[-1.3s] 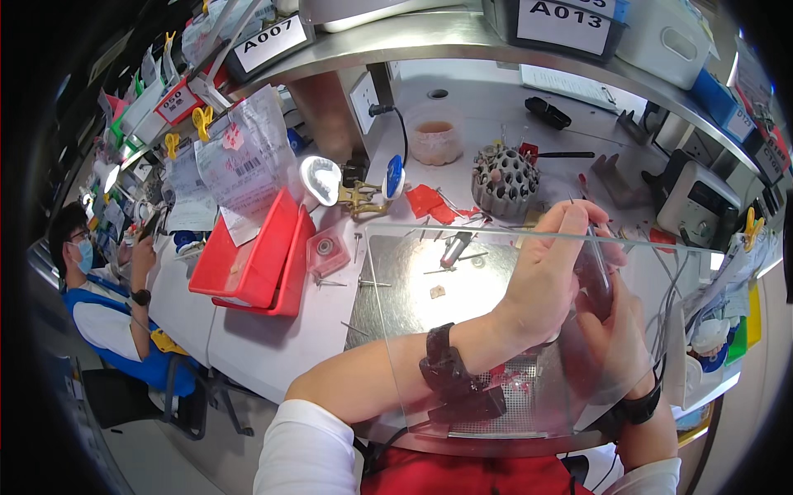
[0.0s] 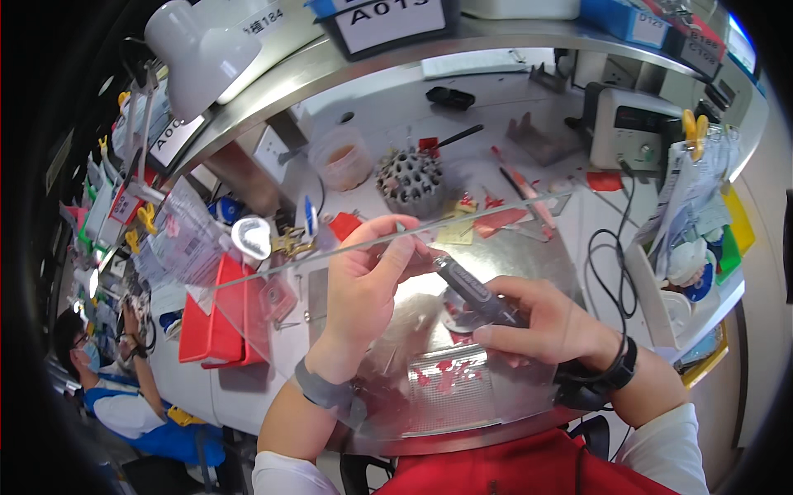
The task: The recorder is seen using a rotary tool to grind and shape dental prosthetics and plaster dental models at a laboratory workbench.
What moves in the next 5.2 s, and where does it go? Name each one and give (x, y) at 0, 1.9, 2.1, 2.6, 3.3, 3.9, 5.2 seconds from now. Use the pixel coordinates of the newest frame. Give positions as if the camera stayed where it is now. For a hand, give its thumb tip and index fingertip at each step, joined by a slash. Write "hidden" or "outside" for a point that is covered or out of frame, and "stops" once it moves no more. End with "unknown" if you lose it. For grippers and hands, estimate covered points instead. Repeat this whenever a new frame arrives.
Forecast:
dark rotary handpiece: (477, 295) (513, 232) (460, 307) (556, 271) (605, 299) (585, 336) (569, 334)
small ivory dental prosthesis: hidden hidden hidden hidden (456, 272) (484, 307) (483, 305)
left hand: (404, 240)/(413, 221) (383, 260)/(380, 235) (443, 322)/(451, 254) (369, 267)/(375, 252) (445, 282)/(453, 254) (470, 313)/(487, 283) (463, 315)/(479, 280)
right hand: (480, 341)/(469, 316) (497, 280)/(505, 234) (469, 351)/(458, 329) (542, 282)/(517, 234) (549, 303)/(545, 242) (519, 341)/(516, 286) (507, 346)/(506, 302)

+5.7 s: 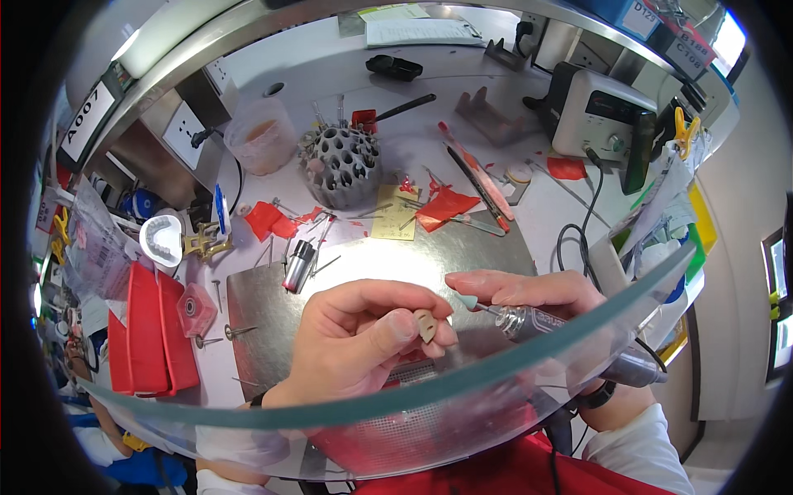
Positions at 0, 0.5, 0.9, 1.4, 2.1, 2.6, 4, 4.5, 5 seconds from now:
dark rotary handpiece: (570, 340) (552, 358) (550, 356) (548, 359) (565, 352) (561, 348) (548, 356) (553, 358) (555, 354)
left hand: (404, 318)/(422, 293) (400, 329)/(425, 301) (400, 324)/(427, 297) (401, 322)/(430, 299) (402, 325)/(433, 302) (395, 324)/(425, 284) (415, 341)/(431, 288) stops
right hand: (512, 364)/(500, 298) (479, 383)/(455, 335) (477, 382)/(458, 334) (478, 384)/(458, 335) (488, 383)/(465, 321) (477, 371)/(467, 309) (478, 373)/(456, 318) (487, 379)/(468, 325) (484, 369)/(468, 310)

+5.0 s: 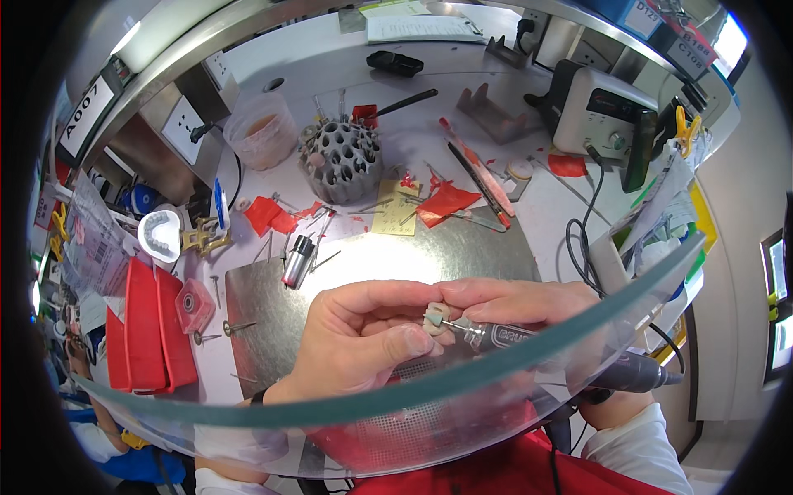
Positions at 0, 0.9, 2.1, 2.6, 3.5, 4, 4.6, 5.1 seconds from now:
dark rotary handpiece: (558, 350) (562, 352) (559, 352) (563, 359) (564, 358) (565, 357) (563, 350) (531, 228)
left hand: (415, 343)/(432, 288) (428, 342)/(438, 295) (428, 350)/(426, 294) (422, 347)/(418, 290) (421, 341)/(415, 282) (426, 344)/(421, 292) (429, 339)/(432, 291) (364, 311)/(368, 299)
right hand: (485, 366)/(470, 306) (474, 363)/(457, 313) (478, 366)/(460, 319) (482, 368)/(468, 314) (481, 367)/(466, 313) (477, 367)/(453, 323) (480, 358)/(461, 310) (496, 239)/(487, 249)

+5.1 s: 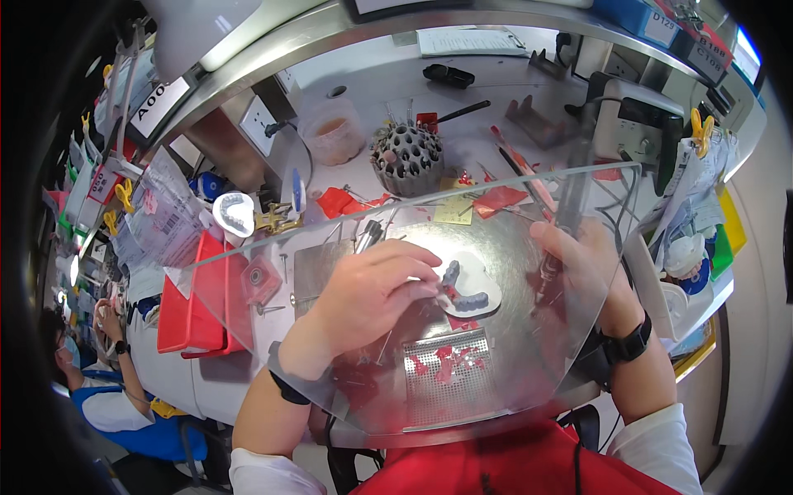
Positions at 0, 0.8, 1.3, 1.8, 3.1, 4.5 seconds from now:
dark rotary handpiece: (569, 217) (531, 194) (537, 197) (547, 213) (535, 217) (535, 217)
gray dental model with pink gums on white base: (467, 287) (470, 283) (161, 300) (197, 378) stops
red tray with paperwork clipped 409: (198, 303) (198, 303) (198, 303) (198, 304) (210, 336) (220, 340)
black pencil with red end: (523, 179) hidden hidden hidden hidden (677, 395)
left hand: (426, 283)/(431, 272) (455, 301)/(453, 284) (177, 300)/(172, 293) (172, 218)/(159, 201) (209, 297)/(212, 273) (149, 343)/(147, 324)
right hand: (540, 226)/(533, 236) (542, 236)/(570, 234) (546, 239)/(567, 221) (550, 243)/(571, 228) (584, 172)/(590, 163) unknown

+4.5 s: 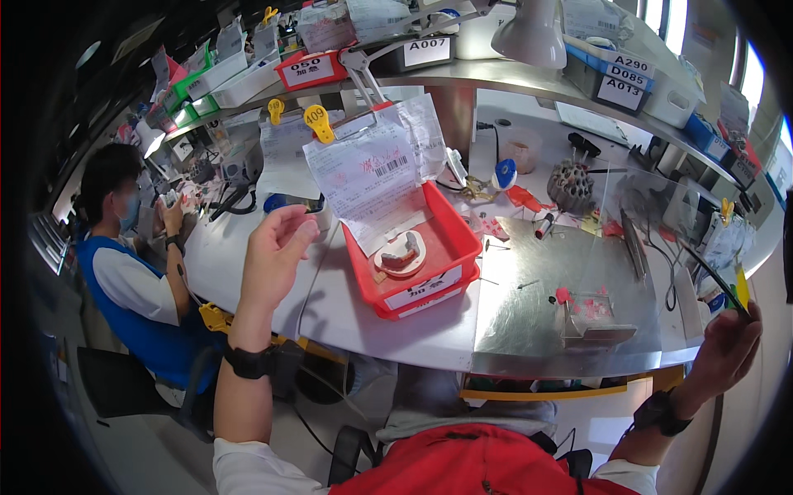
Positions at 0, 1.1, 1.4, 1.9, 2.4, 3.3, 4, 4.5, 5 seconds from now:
red tray with paperwork clipped 409: (411, 254) (411, 301) (415, 303) (424, 293) (419, 261) (376, 258) (359, 300) stops
black pencil with red end: (715, 278) (464, 230) (476, 230) (523, 246) (527, 261) stops
white tray of dental parts: (295, 213) (295, 213) (295, 213) (295, 213) (295, 213) (259, 228) (336, 240) (336, 237) (325, 225)
paper order form with yellow clip 349: (287, 155) (287, 155) (287, 155) (287, 155) (287, 155) (253, 168) (343, 154) (335, 167) (308, 133)
left hand: (315, 226)/(310, 211) (373, 204)/(375, 194) (373, 204)/(377, 194) (371, 199)/(375, 188) (255, 203)/(252, 203) (226, 226)/(229, 234) (297, 214)/(304, 210) (275, 220)/(284, 206) (256, 141)/(264, 147)
right hand: (743, 331)/(762, 304) (424, 208)/(411, 182) (426, 205)/(415, 180) (451, 202)/(438, 181) (500, 247)/(499, 222) (400, 247)/(418, 258) (407, 198)/(420, 155) (481, 243)/(484, 237) (410, 233)/(418, 221)

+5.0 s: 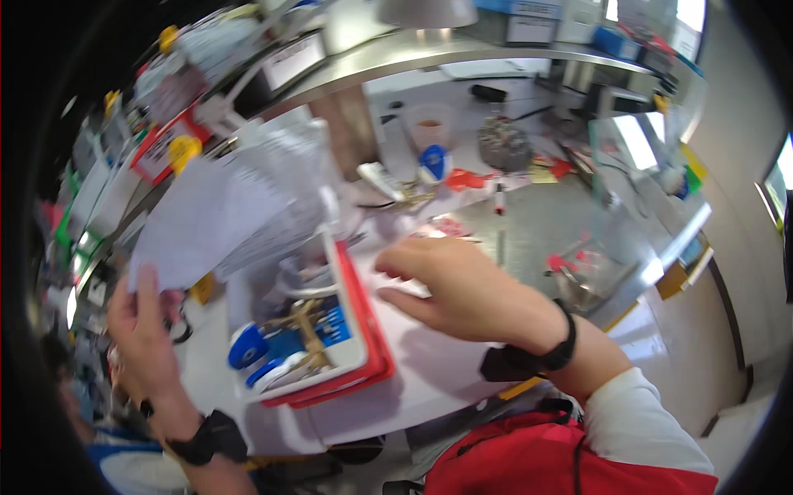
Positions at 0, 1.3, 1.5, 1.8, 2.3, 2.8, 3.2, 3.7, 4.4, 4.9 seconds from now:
paper order form with yellow clip 349: (204, 223) (230, 227) (233, 241) (256, 255) (257, 262) (256, 264) (254, 253) stops
gray dental arch model on white base: hidden (365, 234) (433, 264) (468, 290) (469, 289) (465, 293) (467, 287) (460, 303) (499, 263) (567, 232)
left hand: (152, 266)/(165, 266) (165, 303)/(171, 294) (176, 324)/(173, 307) (231, 356)/(233, 334) (232, 353)/(232, 338) (233, 360)/(235, 343) (221, 386)/(217, 362) (465, 337)/(444, 303) (492, 278)/(478, 245) (549, 219)/(551, 208)
right hand: (390, 291)/(390, 270) (393, 276)/(371, 220) (461, 300)/(443, 247) (487, 317)/(472, 276) (488, 314)/(474, 277) (484, 317)/(473, 279) (487, 312)/(473, 275) (473, 325)/(467, 286) (742, 273)/(730, 272) (620, 173)/(605, 184)

